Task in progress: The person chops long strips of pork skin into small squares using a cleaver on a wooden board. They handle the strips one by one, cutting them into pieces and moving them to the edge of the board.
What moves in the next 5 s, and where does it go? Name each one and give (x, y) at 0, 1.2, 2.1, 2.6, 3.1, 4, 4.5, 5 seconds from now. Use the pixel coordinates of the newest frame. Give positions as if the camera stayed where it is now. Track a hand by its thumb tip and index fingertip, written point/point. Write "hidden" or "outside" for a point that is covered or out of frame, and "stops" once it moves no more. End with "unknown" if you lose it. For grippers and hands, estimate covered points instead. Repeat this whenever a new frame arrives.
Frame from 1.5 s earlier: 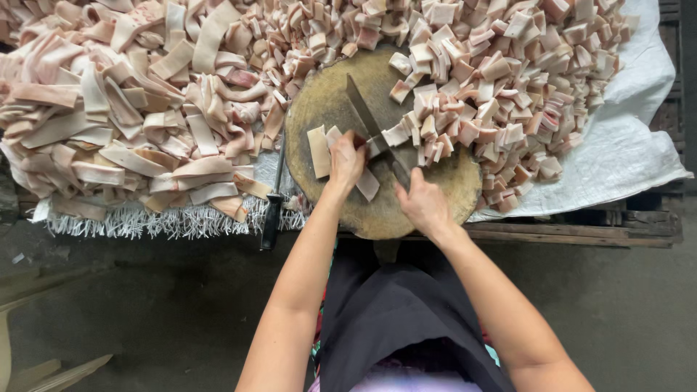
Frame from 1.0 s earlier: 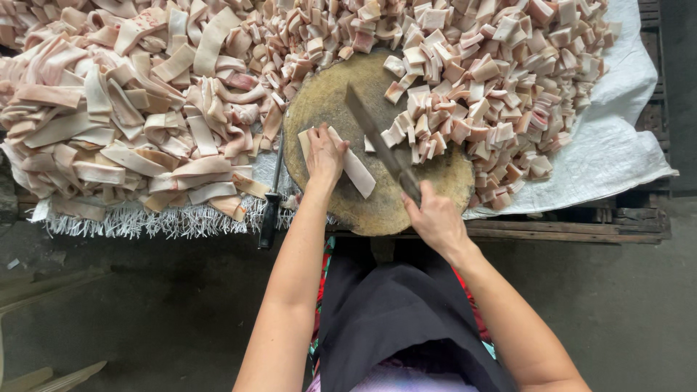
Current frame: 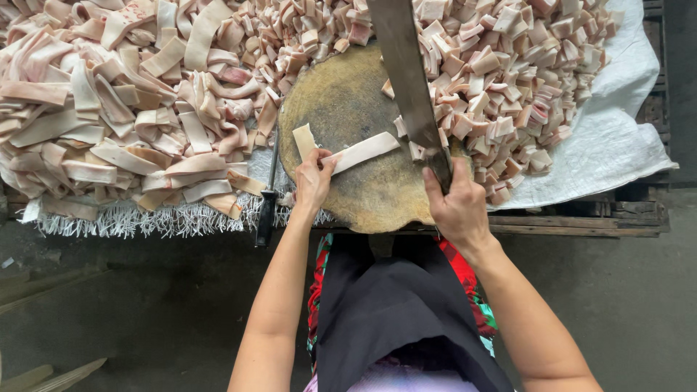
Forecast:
cleaver: (412, 82) (389, 82) (376, 126) (380, 158) (388, 119) (358, 146) (361, 137) (400, 128)
short cream pork skin strip: (306, 143) (306, 143) (306, 143) (302, 138) (360, 161) (358, 155) (350, 153) hidden
heap of pork skin squares: (453, 118) (453, 118) (453, 118) (453, 118) (453, 118) (453, 118) (453, 118) (395, 103)
left hand: (332, 159)/(328, 154) (345, 156)/(346, 153) (339, 153)/(340, 147) (310, 154)/(298, 145) (345, 158)/(341, 158) (349, 158)/(345, 157) (277, 166)/(271, 156) (195, 166)/(194, 152)
right hand: (428, 174)/(441, 171) (408, 169)/(419, 169) (400, 185)/(415, 185) (409, 209)/(425, 207) (414, 186)/(428, 186) (381, 196)/(399, 190) (396, 205)/(408, 199) (420, 184)/(437, 186)

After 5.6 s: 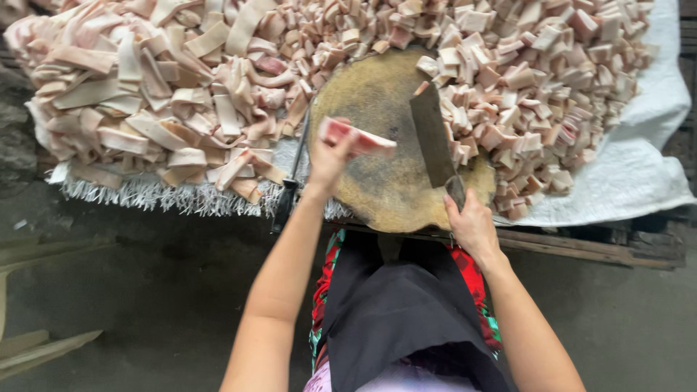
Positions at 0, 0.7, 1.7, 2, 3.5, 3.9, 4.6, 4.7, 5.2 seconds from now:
cleaver: (435, 139) (400, 140) (416, 93) (403, 138) (434, 140) (432, 142) (416, 125) (422, 90) (404, 106)
red-streaked pork skin strip: (357, 136) (385, 164) (390, 163) (388, 167) hidden hidden hidden hidden hidden
narrow pink pork skin strip: (233, 169) (233, 169) (233, 169) (233, 169) (246, 144) (392, 154) (391, 159) (394, 157) (388, 160)
left hand: (356, 129)/(350, 120) (359, 166)/(354, 162) (375, 165)/(371, 162) (375, 166)/(373, 162) (245, 163)/(239, 156) (381, 171)/(370, 148) (367, 164)/(362, 162) (369, 164)/(365, 164) (370, 166)/(368, 165)
right hand: (446, 196)/(463, 198) (415, 192)/(434, 190) (430, 186)/(441, 183) (422, 195)/(434, 197) (447, 195)/(460, 205) (446, 199)/(457, 201) (435, 189)/(446, 188) (437, 181)/(451, 177) (424, 188)/(435, 186)

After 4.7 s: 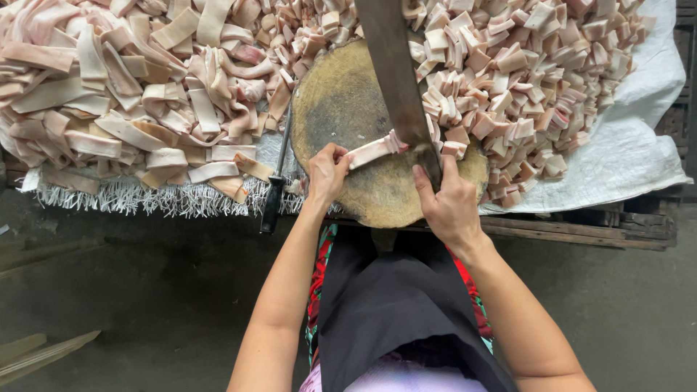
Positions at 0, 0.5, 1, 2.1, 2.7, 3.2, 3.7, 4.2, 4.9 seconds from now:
cleaver: (397, 76) (380, 93) (371, 126) (411, 126) (408, 87) (386, 120) (370, 129) (354, 136) (358, 153)
white pork skin strip: (213, 171) (213, 171) (213, 171) (220, 153) (358, 145) (353, 150) (349, 149) (349, 151) hidden
heap of pork skin squares: (449, 114) (449, 114) (449, 114) (434, 108) (427, 117) stops
left hand: (349, 156)/(345, 155) (350, 157)/(348, 156) (354, 155)/(348, 149) (228, 161)/(203, 150) (338, 154)/(331, 147) (336, 152)/(333, 148) (336, 151)/(335, 147) (341, 149)/(338, 145) (244, 152)/(225, 150)
right hand: (418, 172)/(433, 167) (405, 179)/(417, 176) (397, 190)/(412, 191) (427, 186)/(442, 188) (425, 172)/(437, 167) (409, 180)/(424, 180) (394, 184)/(410, 182) (380, 191)/(397, 186) (390, 205)/(405, 203)

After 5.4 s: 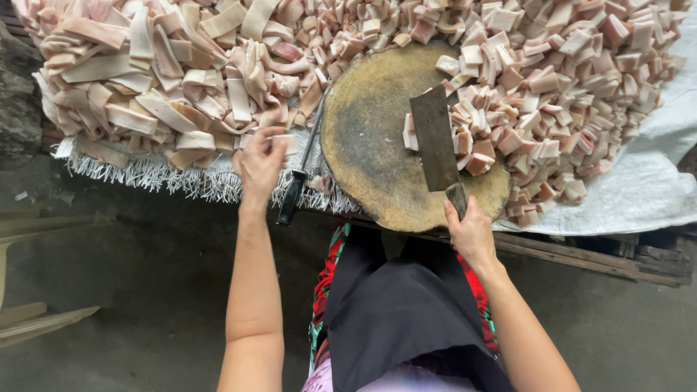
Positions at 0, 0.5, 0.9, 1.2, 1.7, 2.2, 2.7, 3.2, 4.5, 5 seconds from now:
cleaver: (436, 144) (441, 86) (407, 133) (397, 107) (401, 128) (432, 147) (440, 143) (441, 145) (441, 144) (398, 129)
tan pork skin strip: (278, 138) (389, 159) (384, 162) (385, 162) (374, 160) hidden hidden hidden hidden hidden
pale pink pork skin strip: (262, 146) (262, 146) (262, 146) (262, 146) (262, 146) (257, 146) (253, 133) (269, 148) (387, 138) (390, 142)
heap of pork skin squares: (477, 131) (467, 132) (467, 132) (467, 132) (467, 132) (455, 120) (471, 128) stops
left hand: (284, 143)/(282, 133) (369, 160)/(367, 157) (369, 161)/(367, 158) (372, 162)/(369, 159) (305, 151)/(303, 143) (250, 143)/(250, 133) (242, 124)/(242, 124) (287, 155)/(267, 160) (376, 143)/(368, 133) (370, 141)/(367, 137)
right hand: (446, 201)/(457, 207) (450, 191)/(464, 185) (426, 195)/(442, 196) (417, 194)/(430, 192) (422, 206)/(435, 205) (451, 204)/(466, 203) (454, 202)/(468, 202) (454, 205)/(469, 205) (452, 205)/(463, 209) (412, 180)/(431, 178)

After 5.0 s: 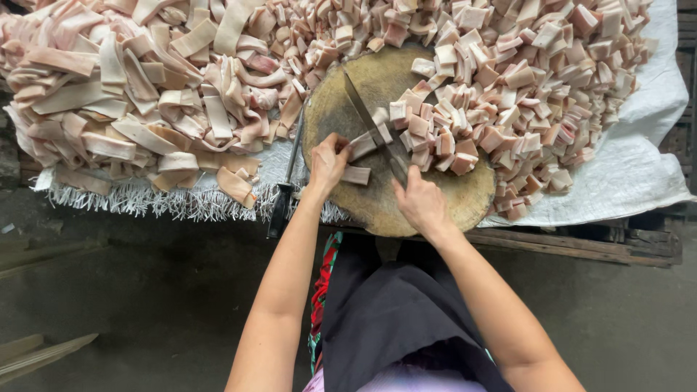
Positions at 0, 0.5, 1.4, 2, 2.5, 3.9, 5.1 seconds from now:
cleaver: (374, 128) (367, 119) (396, 129) (369, 139) (356, 149) (404, 137) (385, 134)
pale pink pork skin strip: (367, 143) (365, 142) (385, 135) hidden hidden hidden hidden
short pale pork skin strip: (354, 174) (354, 174) (346, 160) (354, 157) (360, 155) hidden hidden
wide tan pork skin strip: (235, 186) (235, 186) (235, 186) (235, 186) (235, 186) (305, 149) (373, 157)
white pork skin strip: hidden hidden hidden hidden hidden (266, 180) (324, 170)
left hand: (348, 143)/(345, 139) (354, 144)/(351, 143) (330, 170)/(327, 165) (341, 161)/(339, 158) (344, 157)/(342, 156) (300, 154)/(302, 145) (355, 159)/(351, 158)
right hand: (392, 178)/(411, 175) (386, 174)/(402, 174) (417, 185)/(434, 184) (396, 192)/(412, 190) (380, 198)/(397, 192) (424, 194)/(440, 193) (410, 191)/(426, 189)

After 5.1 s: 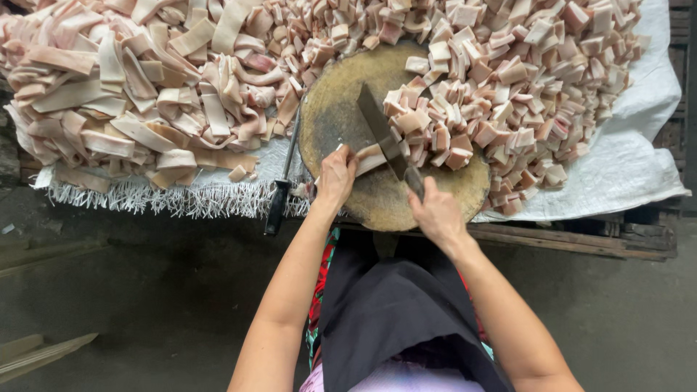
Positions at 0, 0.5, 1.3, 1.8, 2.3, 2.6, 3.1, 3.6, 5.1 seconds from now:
cleaver: (384, 135) (376, 150) (382, 125) (372, 153) (386, 87) (378, 133) (361, 146) (515, 134) (568, 86)
white pork skin strip: (338, 150) (338, 150) (333, 156) (329, 169) (359, 148) (353, 156) (356, 154) hidden hidden
heap of pork skin squares: (431, 124) (431, 124) (431, 124) (431, 124) (431, 124) (431, 124) (431, 124) (453, 113) (571, 28)
left hand: (355, 160)/(351, 159) (356, 159)/(354, 156) (346, 157)/(345, 146) (332, 179)/(323, 170) (351, 164)/(347, 155) (348, 163)/(345, 159) (349, 163)/(344, 157) (436, 178)/(412, 132) (508, 141)/(516, 86)
right hand: (409, 191)/(425, 190) (397, 200)/(414, 194) (406, 191)/(418, 188) (396, 208)/(409, 211) (406, 176)/(421, 173) (400, 187)/(416, 184) (388, 199)/(404, 196) (493, 205)/(512, 198) (542, 152)/(555, 151)

